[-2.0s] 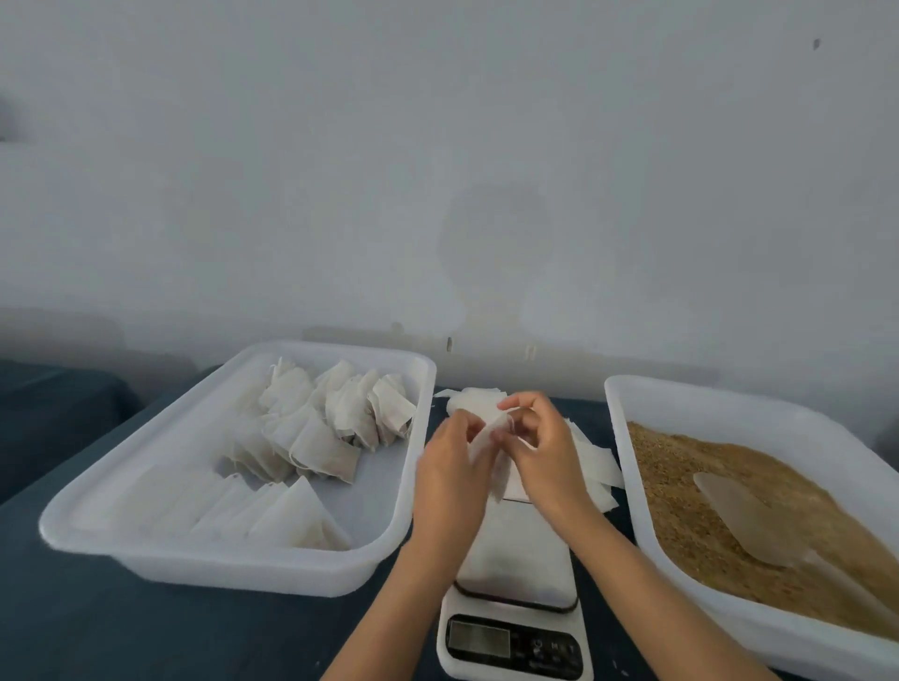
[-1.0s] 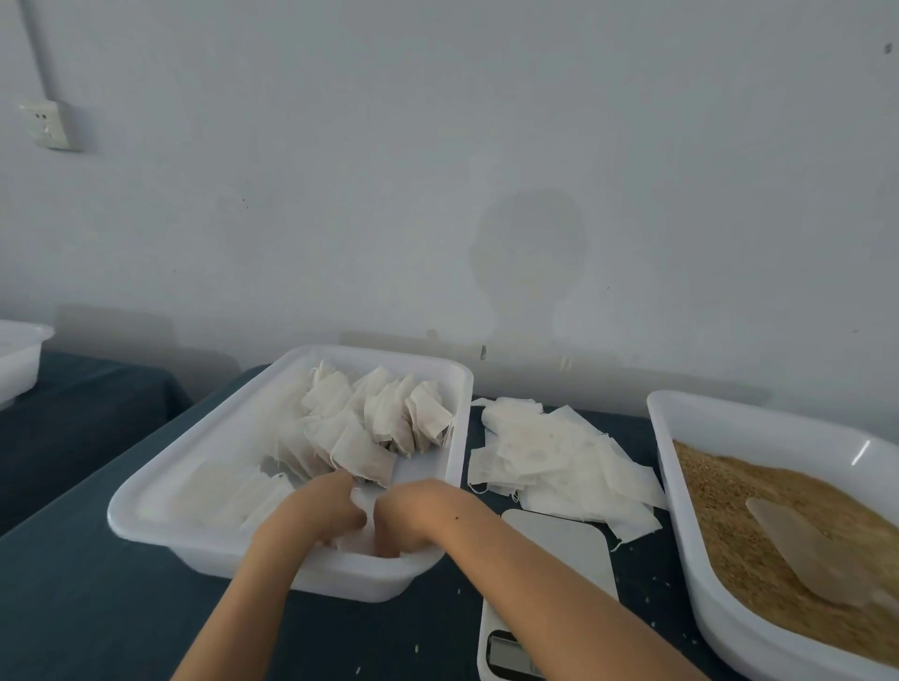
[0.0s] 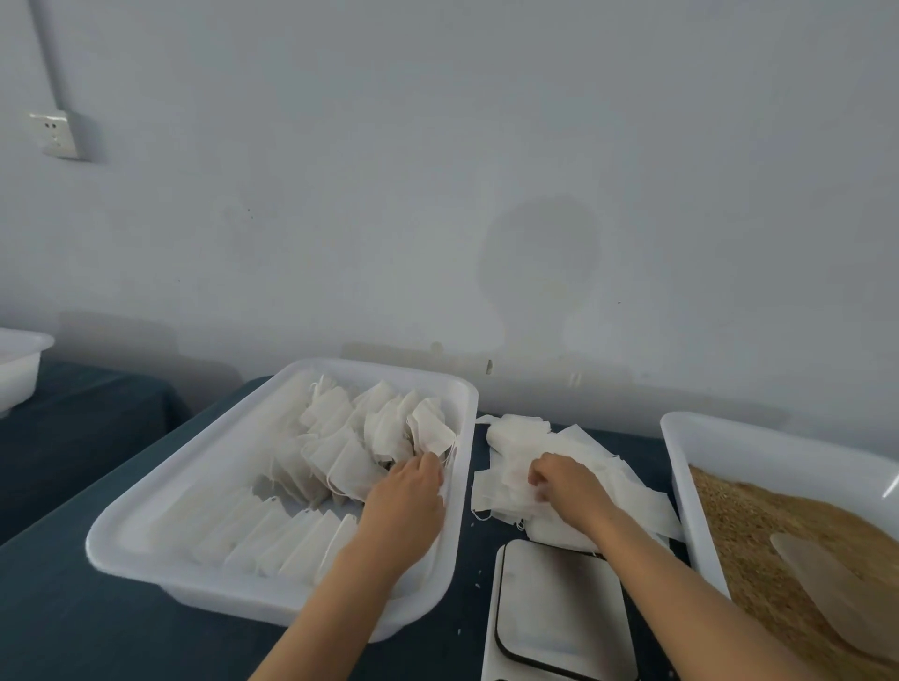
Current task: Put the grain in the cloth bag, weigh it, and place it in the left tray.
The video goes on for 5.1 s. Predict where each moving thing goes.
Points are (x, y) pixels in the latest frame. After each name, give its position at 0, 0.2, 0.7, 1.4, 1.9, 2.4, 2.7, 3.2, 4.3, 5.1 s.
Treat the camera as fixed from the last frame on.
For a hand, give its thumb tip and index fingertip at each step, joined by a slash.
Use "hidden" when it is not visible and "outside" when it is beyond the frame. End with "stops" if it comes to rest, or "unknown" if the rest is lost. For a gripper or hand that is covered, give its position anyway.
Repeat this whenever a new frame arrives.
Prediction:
white cloth bag: (525, 475) (529, 472) (713, 433) (842, 586) (821, 613) (828, 598) (851, 605) (836, 607) (770, 512) (788, 600)
clear plastic scoop: (840, 597) (840, 597) (840, 597) (840, 597) (840, 597) (854, 608) (863, 614) (875, 624) (845, 671) outside
left hand: (439, 474)/(440, 465) (436, 475)/(440, 466) (652, 463)/(660, 456) (864, 572)/(845, 594) (807, 563)/(802, 562) (806, 557)/(828, 569) (888, 619)/(852, 594) (850, 572)/(853, 561) (790, 535)/(795, 517) (815, 588)/(814, 572)
right hand: (546, 485)/(533, 482) (553, 475)/(542, 486) (742, 411)/(751, 437) (838, 543)/(833, 571) (844, 564)/(867, 588) (840, 577)/(836, 595) (857, 586)/(850, 599) (852, 633)/outside (884, 647)/(854, 647) outside

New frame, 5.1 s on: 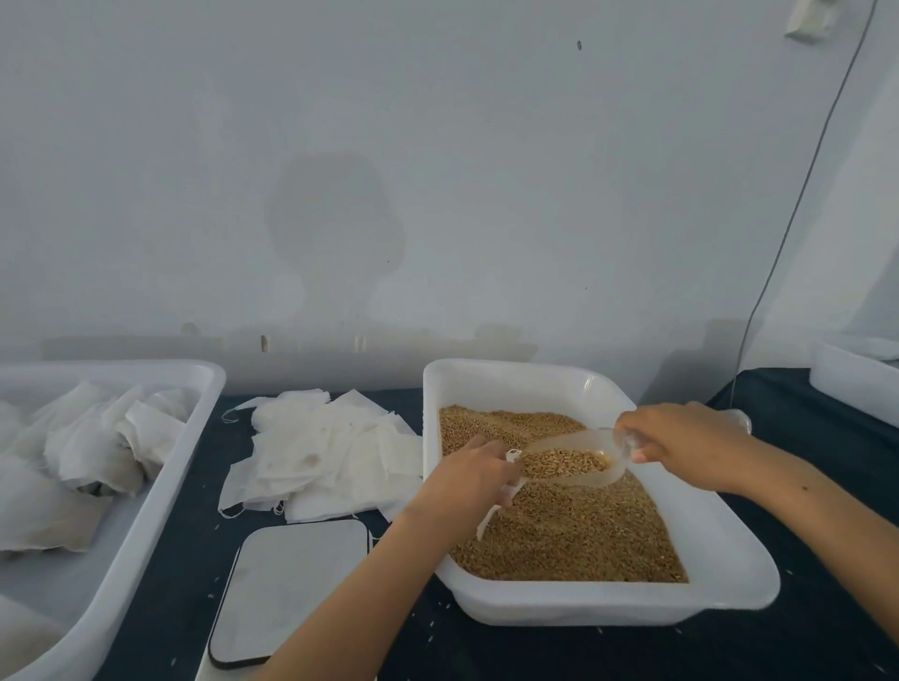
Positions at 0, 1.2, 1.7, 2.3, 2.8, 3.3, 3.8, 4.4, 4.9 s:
white cloth bag: (499, 503) (495, 474) (468, 441) (317, 527) (312, 543) (315, 547) (315, 547) (216, 461) outside
clear plastic scoop: (579, 459) (546, 487) (532, 496) stops
left hand: (513, 487)/(515, 473) (488, 447)/(494, 444) (450, 407)/(447, 416) (314, 493)/(287, 515) (282, 502)/(269, 477) (229, 511)/(227, 504) (253, 508)/(254, 500) (223, 449)/(209, 462) (17, 587)/outside
right hand: (627, 446)/(618, 451) (588, 502)/(578, 477) (475, 446)/(466, 433) (324, 494)/(349, 515) (349, 508)/(345, 496) (379, 501)/(372, 494) (356, 505)/(354, 493) (231, 439)/(229, 423) (54, 574)/(17, 610)

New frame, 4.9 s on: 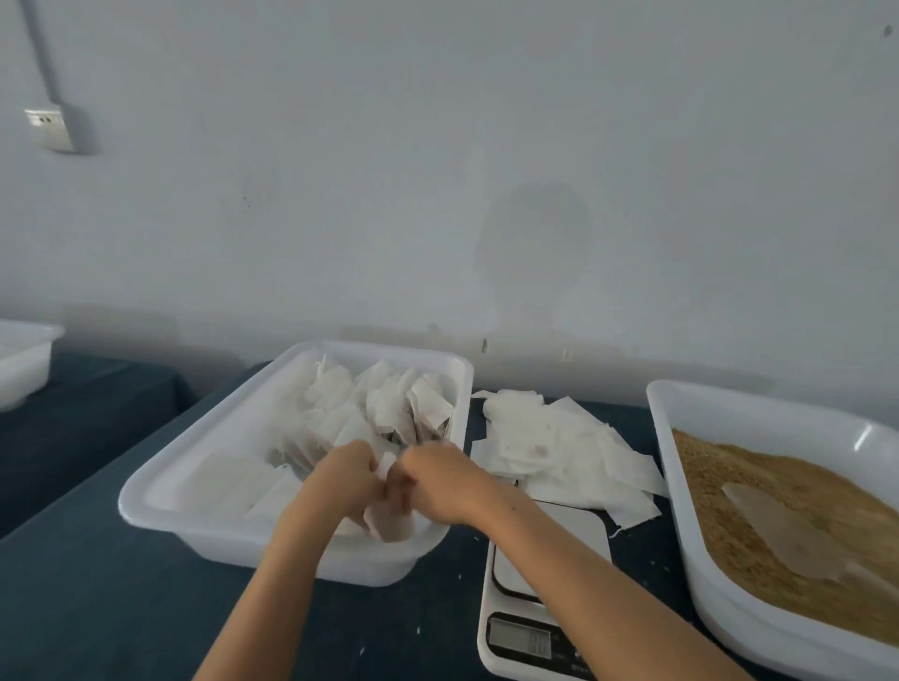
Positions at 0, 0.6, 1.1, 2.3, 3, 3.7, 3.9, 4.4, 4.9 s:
white cloth bag: hidden hidden hidden (734, 464) (773, 526) (773, 543) (776, 546) (823, 548) (796, 574)
clear plastic scoop: (796, 539) (796, 539) (796, 539) (796, 539) (796, 539) (796, 539) (796, 539) (816, 546) (834, 552)
left hand: (380, 487)/(366, 481) (364, 526)/(371, 493) (425, 429)/(406, 422) (746, 457)/(739, 463) (777, 493)/(764, 514) (763, 509)/(760, 506) (761, 499)/(779, 510) (819, 545)/(820, 533) (808, 521)/(821, 513)
right hand: (411, 483)/(389, 501) (388, 530)/(381, 517) (510, 411)/(484, 416) (724, 435)/(721, 460) (769, 488)/(763, 506) (765, 506)/(777, 503) (781, 510)/(789, 503) (808, 534)/(784, 514) (844, 566)/(877, 571)

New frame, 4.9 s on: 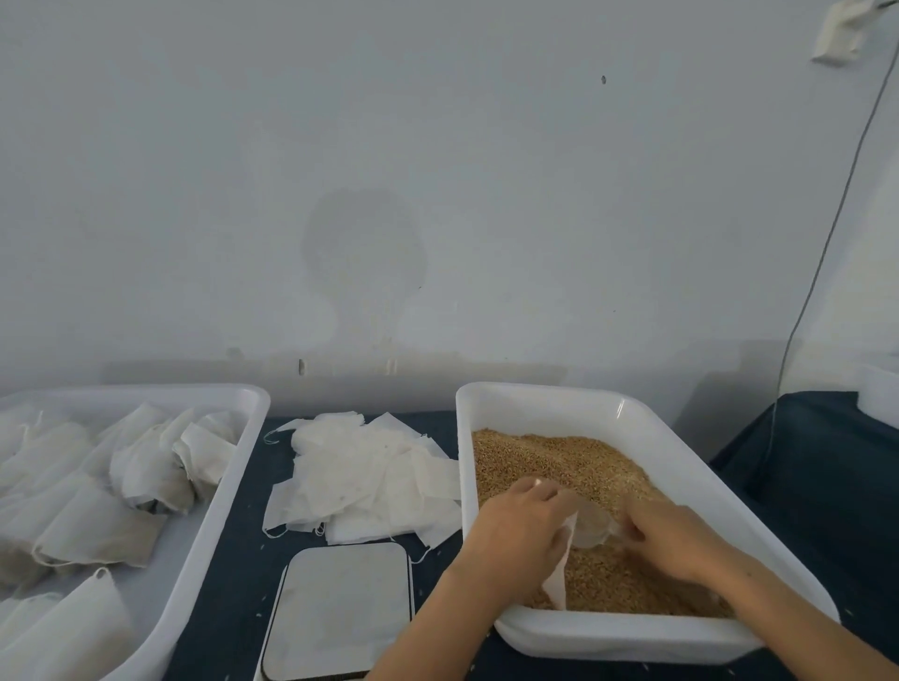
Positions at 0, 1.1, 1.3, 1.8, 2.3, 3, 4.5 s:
white cloth bag: (560, 564) (534, 498) (542, 523) (543, 548) (539, 555) (534, 500) (344, 572)
clear plastic scoop: (597, 525) (615, 554) (636, 514) (613, 484) (605, 459) (589, 528) (577, 527)
left hand: (566, 511)/(577, 500) (525, 497)/(540, 487) (542, 507)/(545, 500) (558, 522)/(558, 515) (550, 509)/(552, 506) (513, 466)/(522, 471) (292, 521)/(279, 505)
right hand: (603, 536)/(624, 536) (683, 545)/(668, 541) (701, 518)/(692, 517) (670, 457)/(653, 449) (659, 408)/(633, 406) (588, 520)/(571, 485) (399, 519)/(394, 493)

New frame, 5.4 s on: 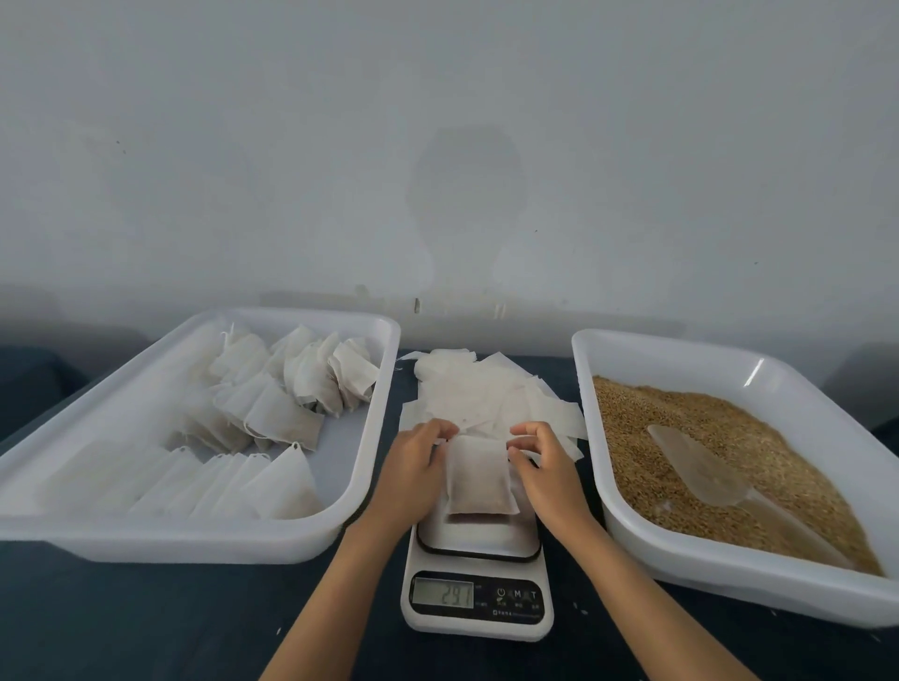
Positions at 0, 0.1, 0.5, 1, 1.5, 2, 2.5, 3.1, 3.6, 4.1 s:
white cloth bag: (479, 476) (481, 478) (481, 482) (355, 394) (307, 484) (297, 509) (322, 485) stops
white cloth bag: hidden hidden hidden hidden hidden hidden hidden (468, 386) (626, 373) (657, 425)
left hand: (436, 441)/(454, 429) (456, 433)/(469, 421) (487, 431)/(474, 417) (361, 362)/(331, 375) (308, 469)/(305, 468) (305, 498)/(311, 496) (343, 398)/(332, 402) (343, 367)/(345, 369) (619, 382)/(620, 384) (675, 416)/(653, 430)
right hand: (509, 446)/(509, 431) (502, 447)/(504, 430) (492, 439)/(496, 419) (368, 358)/(358, 339) (318, 468)/(311, 476) (320, 495)/(328, 489) (457, 387)/(421, 389) (478, 370)/(480, 379) (631, 367)/(650, 395) (654, 416)/(657, 440)

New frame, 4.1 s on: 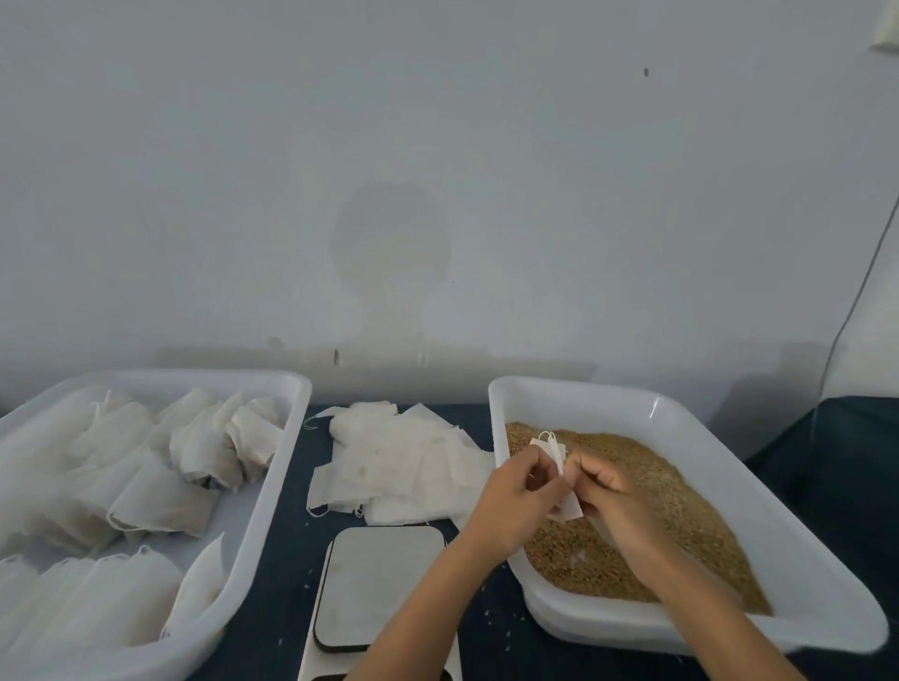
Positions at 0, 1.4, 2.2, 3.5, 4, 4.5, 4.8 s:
white cloth bag: (559, 480) (586, 518) (560, 516) (566, 532) (568, 508) (567, 497) (562, 519)
clear plastic scoop: (604, 528) (637, 530) (653, 562) (643, 466) (657, 519) (628, 549) (651, 480)
left hand: (574, 470)/(556, 486) (566, 489)/(580, 479) (572, 484)/(573, 475) (588, 493)/(583, 498) (565, 472)/(567, 473) (548, 477)/(559, 474) (566, 490)/(561, 486)
right hand: (558, 470)/(559, 497) (634, 529)/(649, 506) (678, 538)/(667, 529) (695, 415)/(665, 411) (690, 482)/(669, 470) (679, 558)/(668, 544) (714, 488)/(703, 471)

